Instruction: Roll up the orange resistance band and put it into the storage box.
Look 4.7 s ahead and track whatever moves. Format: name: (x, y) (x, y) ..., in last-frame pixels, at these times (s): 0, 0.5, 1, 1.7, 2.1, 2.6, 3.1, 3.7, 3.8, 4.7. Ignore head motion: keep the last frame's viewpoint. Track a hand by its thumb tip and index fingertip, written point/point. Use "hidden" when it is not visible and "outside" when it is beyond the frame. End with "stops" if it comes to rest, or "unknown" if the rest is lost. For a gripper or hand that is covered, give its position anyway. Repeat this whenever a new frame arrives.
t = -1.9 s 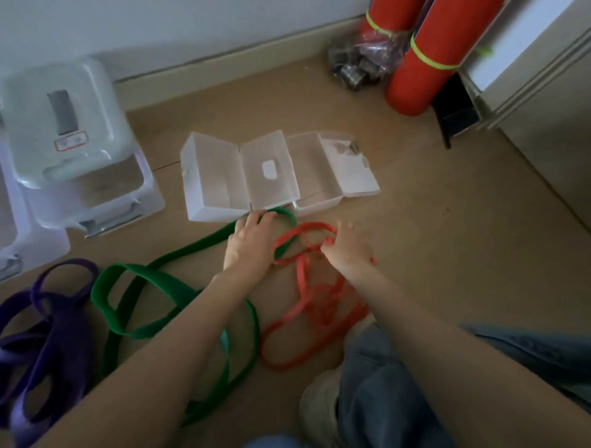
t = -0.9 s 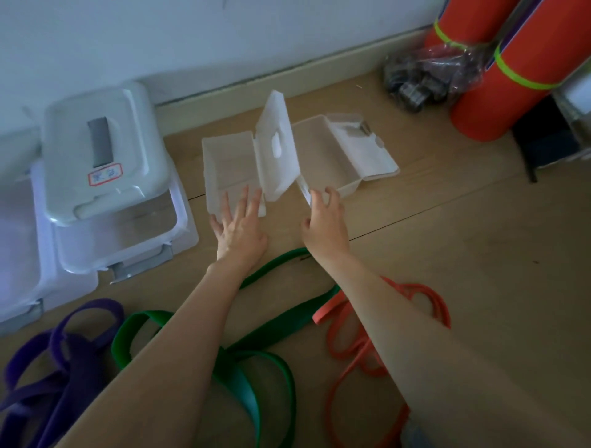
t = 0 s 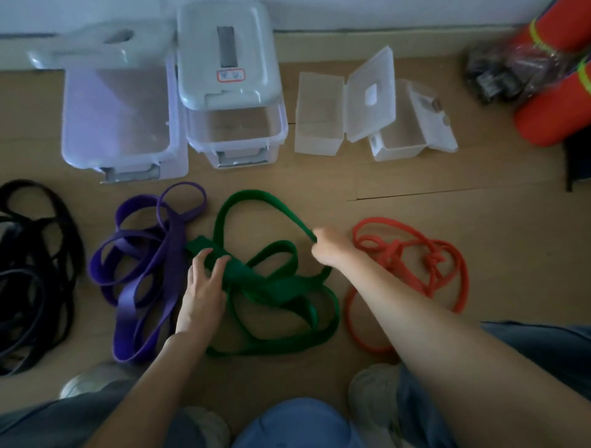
orange resistance band: (406, 268) (406, 268) (406, 268) (406, 268) (412, 270) (404, 278) (406, 281) (400, 284) (413, 269) hidden
green resistance band: (268, 282) (263, 287) (276, 275) (288, 283) (295, 285) (284, 271) stops
left hand: (217, 292)/(225, 257) (260, 280)/(241, 255) (262, 273)/(258, 239) (269, 271)/(268, 240) (299, 270)/(298, 241) (340, 269)/(335, 249) (344, 264)/(342, 239) (373, 286)/(368, 220) (388, 268)/(383, 201) unknown
right hand: (314, 242)/(314, 231) (264, 284)/(278, 245) (295, 264)/(320, 243) (331, 255)/(342, 246) (357, 266)/(357, 259) (409, 269)/(419, 251) (403, 274)/(416, 241) (374, 250)/(382, 261) (382, 225)/(403, 239) unknown

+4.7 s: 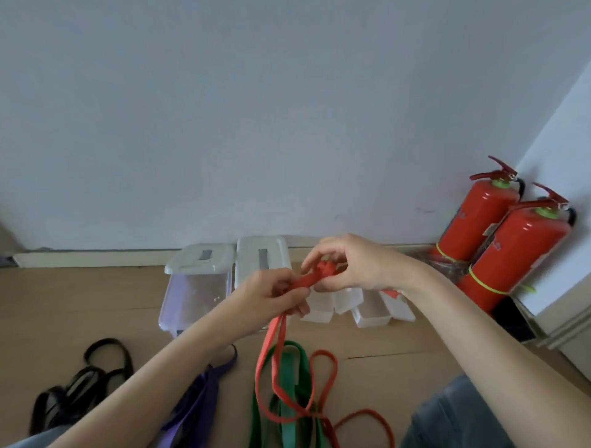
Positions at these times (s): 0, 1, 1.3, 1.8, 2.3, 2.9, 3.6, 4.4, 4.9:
orange resistance band: (300, 314) (323, 274) (309, 298) (315, 298) (304, 258) (312, 309) (315, 289) (323, 312) (337, 299)
left hand: (308, 291)/(313, 293) (316, 296)/(313, 303) (291, 223)/(292, 243) (307, 289)/(304, 298) (265, 187)/(280, 199) (305, 285)/(301, 297) (316, 260)/(307, 270) (318, 283)/(310, 296) (268, 270)/(275, 285)
right hand: (311, 289)/(300, 275) (340, 242)/(332, 246) (339, 270)/(333, 256) (318, 259)/(315, 260) (347, 259)/(349, 268) (334, 250)/(327, 256) (316, 269)/(315, 273) (315, 287)/(313, 294) (348, 304)/(356, 313)

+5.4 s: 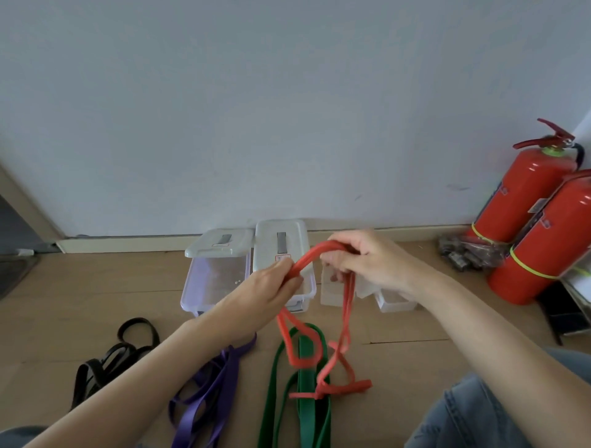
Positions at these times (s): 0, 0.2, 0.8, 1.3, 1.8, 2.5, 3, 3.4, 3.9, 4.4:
orange resistance band: (332, 305) (350, 290) (328, 320) (328, 326) (335, 329) (346, 335) (342, 338) (335, 334) (333, 356) (316, 320)
left hand: (299, 275)/(291, 286) (294, 269)/(291, 285) (301, 267)/(288, 275) (305, 269)/(293, 279) (302, 262)/(301, 277) (305, 272)/(308, 275) (294, 262)/(303, 267) (288, 271)/(302, 272) (294, 306)/(303, 310) (294, 250)/(302, 247)
right hand: (319, 254)/(317, 262) (343, 230)/(337, 239) (305, 266)/(299, 245) (301, 289)/(306, 263) (303, 286)/(306, 261) (303, 261)/(312, 257) (297, 263)/(298, 251) (297, 273)/(293, 256) (292, 302)/(283, 288) (295, 267)/(309, 253)

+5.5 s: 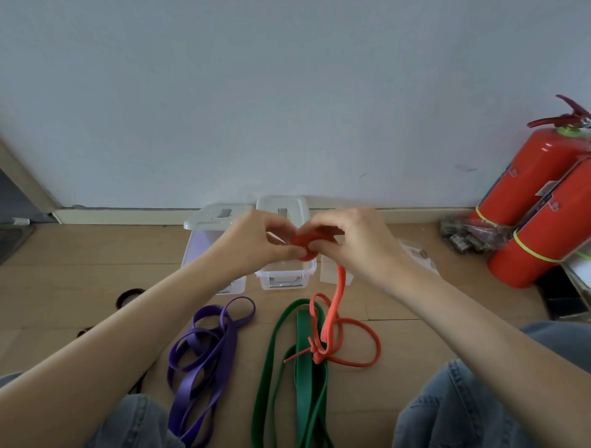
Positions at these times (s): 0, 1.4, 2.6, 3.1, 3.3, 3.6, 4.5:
orange resistance band: (331, 291) (310, 237) (296, 219) (305, 248) (293, 214) (287, 202) (285, 198)
left hand: (312, 254)/(311, 243) (295, 214)/(297, 211) (284, 199)/(283, 201) (305, 240)/(311, 227) (288, 206)/(295, 197) (280, 193)/(289, 189) (276, 185)/(284, 189)
right hand: (312, 246)/(294, 236) (309, 228)/(324, 215) (307, 218)/(315, 208) (307, 220)/(294, 208) (317, 208)/(318, 189) (299, 223)/(315, 208) (301, 222)/(313, 205)

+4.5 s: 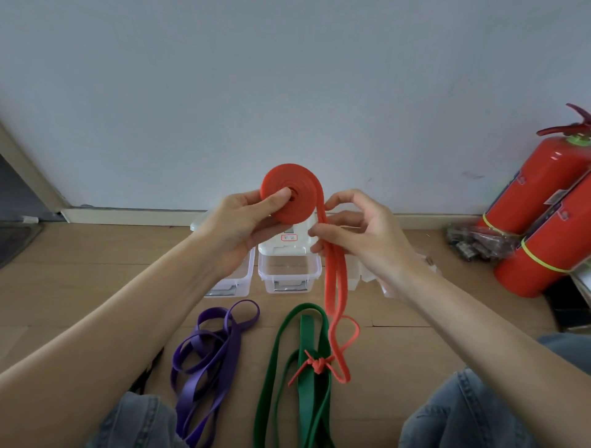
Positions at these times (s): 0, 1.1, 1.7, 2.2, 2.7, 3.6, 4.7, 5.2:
orange resistance band: (295, 203) (300, 247) (301, 220) (296, 233) (280, 211) (264, 201) (298, 228) (276, 218)
left hand: (288, 191)/(295, 194) (316, 207)/(289, 237) (288, 181)/(296, 204) (304, 193)/(303, 209) (267, 168)/(280, 182) (251, 156)/(262, 170) (298, 183)/(306, 197) (279, 169)/(282, 179)
right hand: (312, 227)/(323, 211) (312, 226)/(313, 215) (318, 225)/(325, 210) (315, 221)/(325, 209) (296, 235)/(307, 203) (307, 224)/(309, 213) (325, 211)/(317, 193) (311, 216)/(314, 212)

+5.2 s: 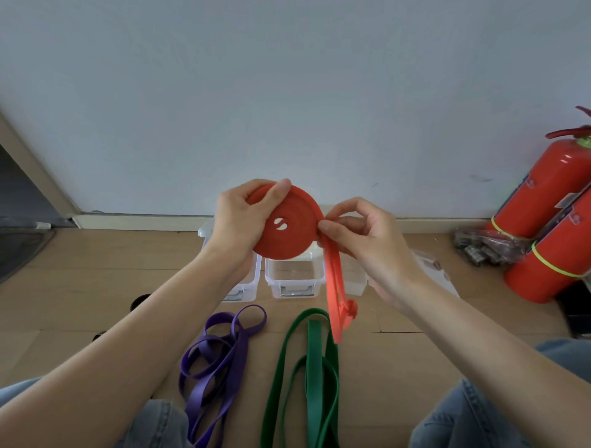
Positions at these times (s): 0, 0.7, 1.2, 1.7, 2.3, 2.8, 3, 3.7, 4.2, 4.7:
orange resistance band: (284, 225) (293, 244) (300, 245) (294, 236) (293, 252) (286, 223) (298, 249) (282, 233) (290, 248) (295, 231)
left hand: (287, 177)/(289, 187) (302, 200)/(306, 211) (296, 201)/(306, 211) (302, 189)/(306, 205) (316, 210)/(313, 223) (270, 177)/(281, 192) (303, 199)/(305, 215) (276, 185)/(280, 200) (294, 206)/(299, 211) (293, 193)/(298, 201)
right hand: (319, 224)/(322, 219) (320, 231)/(315, 211) (323, 228)/(319, 214) (324, 220)/(325, 211) (318, 230)/(318, 223) (314, 232)/(323, 222) (323, 226)/(316, 211) (310, 235)/(304, 210) (318, 241)/(308, 203) (333, 220)/(330, 217)

